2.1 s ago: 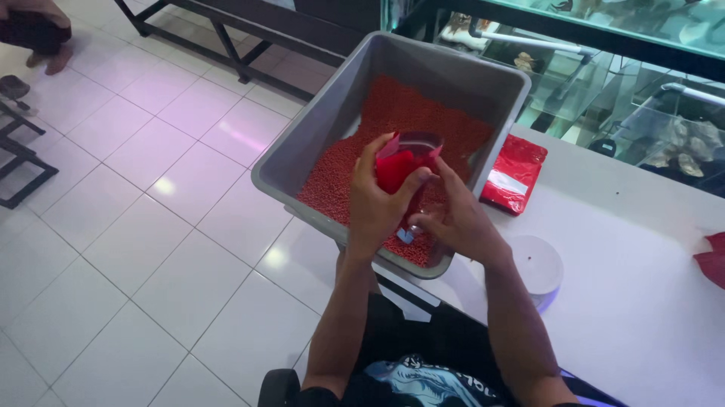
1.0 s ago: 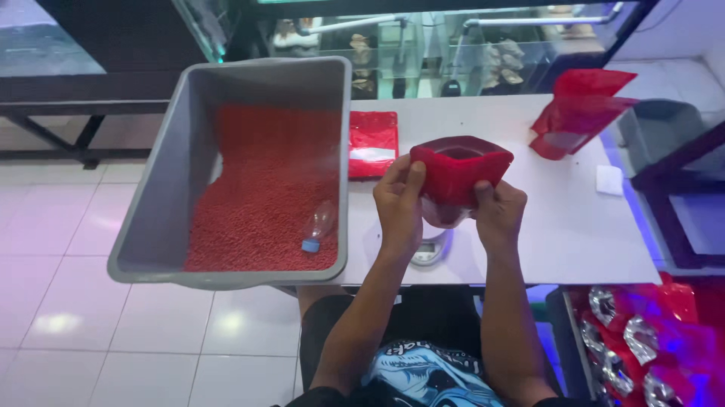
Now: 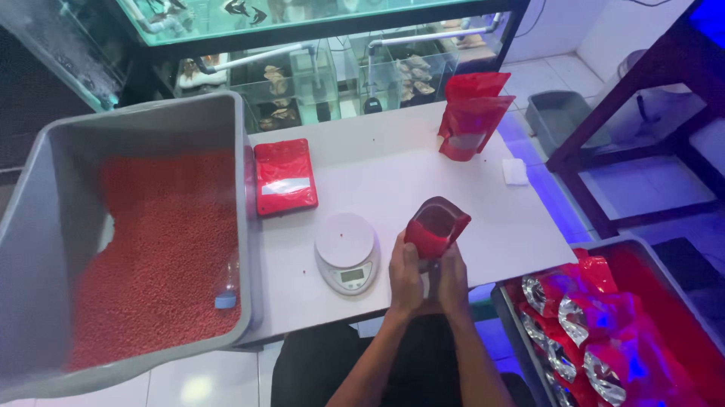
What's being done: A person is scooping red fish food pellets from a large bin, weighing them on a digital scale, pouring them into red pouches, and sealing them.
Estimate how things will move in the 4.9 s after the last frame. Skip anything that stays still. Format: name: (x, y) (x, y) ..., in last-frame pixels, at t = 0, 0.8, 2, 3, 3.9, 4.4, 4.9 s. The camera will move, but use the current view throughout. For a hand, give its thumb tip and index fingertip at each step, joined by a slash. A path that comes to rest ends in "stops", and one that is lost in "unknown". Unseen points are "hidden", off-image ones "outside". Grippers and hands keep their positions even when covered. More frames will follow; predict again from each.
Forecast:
red stand-up pouch: (434, 232) (358, 210) (342, 216) (342, 216) (340, 218) (320, 226) (266, 261)
left hand: (405, 242)/(420, 223) (323, 221)/(341, 208) (278, 252)/(292, 236) (288, 253)/(297, 241) (328, 255)/(301, 229) (327, 255)/(309, 237) (278, 292)/(243, 261)
right hand: (448, 247)/(438, 228) (373, 224)/(356, 217) (373, 233)/(370, 213) (373, 233)/(371, 217) (365, 242)/(367, 221) (340, 267)/(345, 232) (306, 299)/(322, 244)

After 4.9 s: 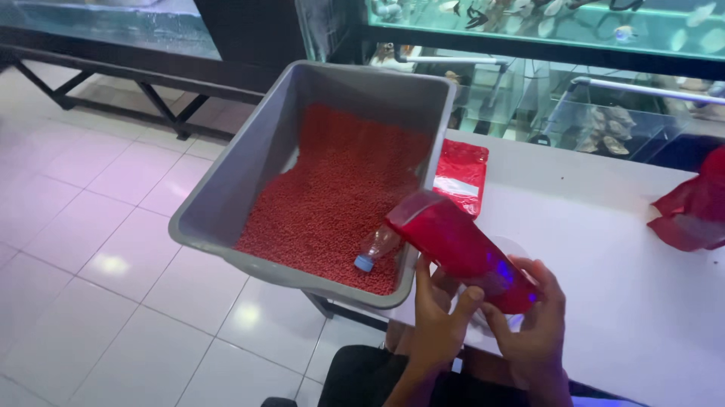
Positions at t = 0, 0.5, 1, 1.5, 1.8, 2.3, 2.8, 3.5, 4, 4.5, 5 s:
red stand-up pouch: (464, 251) (462, 247) (453, 243) (451, 243) (458, 243) (489, 233) (529, 242) (529, 240) (529, 240) (529, 240) (533, 244)
left hand: (478, 288)/(443, 240) (466, 294)/(454, 247) (465, 290)/(452, 246) (470, 290)/(454, 244) (470, 288)/(455, 244) (474, 269)/(478, 236) (489, 259)/(489, 233) (483, 269)/(473, 243) (482, 270)/(475, 245) (491, 274)/(479, 243) (527, 281)/(512, 239)
right hand: (481, 308)/(534, 263) (493, 298)/(532, 245) (485, 288)/(525, 232) (489, 289)/(535, 238) (499, 291)/(545, 243) (496, 287)/(542, 243) (514, 276)/(550, 248) (552, 285)/(560, 259) (539, 285)/(553, 262) (541, 288)/(561, 266) (539, 287)/(574, 265)

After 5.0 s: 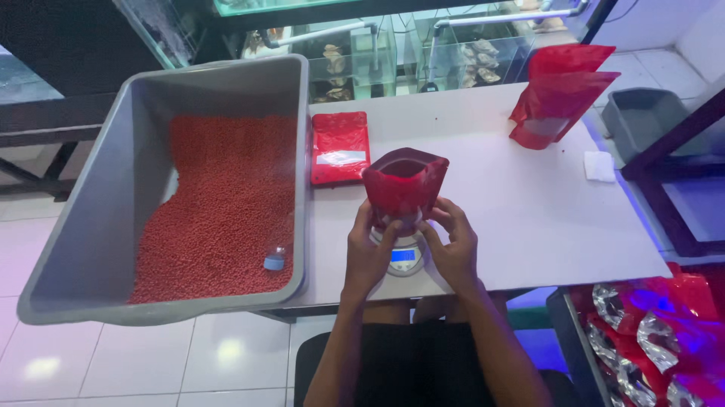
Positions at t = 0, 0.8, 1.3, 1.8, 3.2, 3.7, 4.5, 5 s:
red stand-up pouch: (403, 190) (502, 232) (506, 243) (505, 250) (503, 259) (501, 259) (508, 265) (514, 261)
left hand: (403, 225)/(381, 192) (490, 257)/(481, 221) (499, 255)/(488, 225) (511, 246)/(510, 224) (489, 240)/(487, 230) (515, 248)/(514, 236) (508, 252)/(502, 221) (512, 253)/(508, 225)
right hand: (418, 226)/(438, 196) (500, 269)/(531, 245) (512, 248)/(520, 239) (512, 247)/(527, 226) (539, 248)/(545, 248) (514, 251)/(517, 236) (520, 267)/(549, 218) (496, 277)/(508, 259)

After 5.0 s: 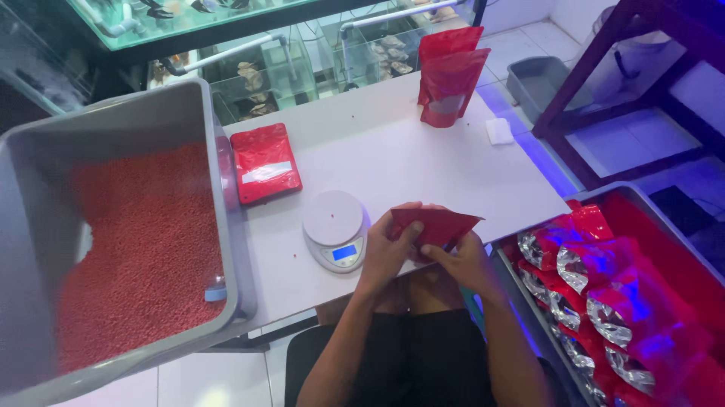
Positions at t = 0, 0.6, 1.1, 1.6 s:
red stand-up pouch: (434, 231) (557, 234) (722, 331) outside
left hand: (425, 223)/(418, 199) (549, 247)/(527, 188) (669, 347)/(678, 264) outside
right hand: (422, 249)/(429, 230) (533, 254)/(553, 240) (670, 333)/outside outside

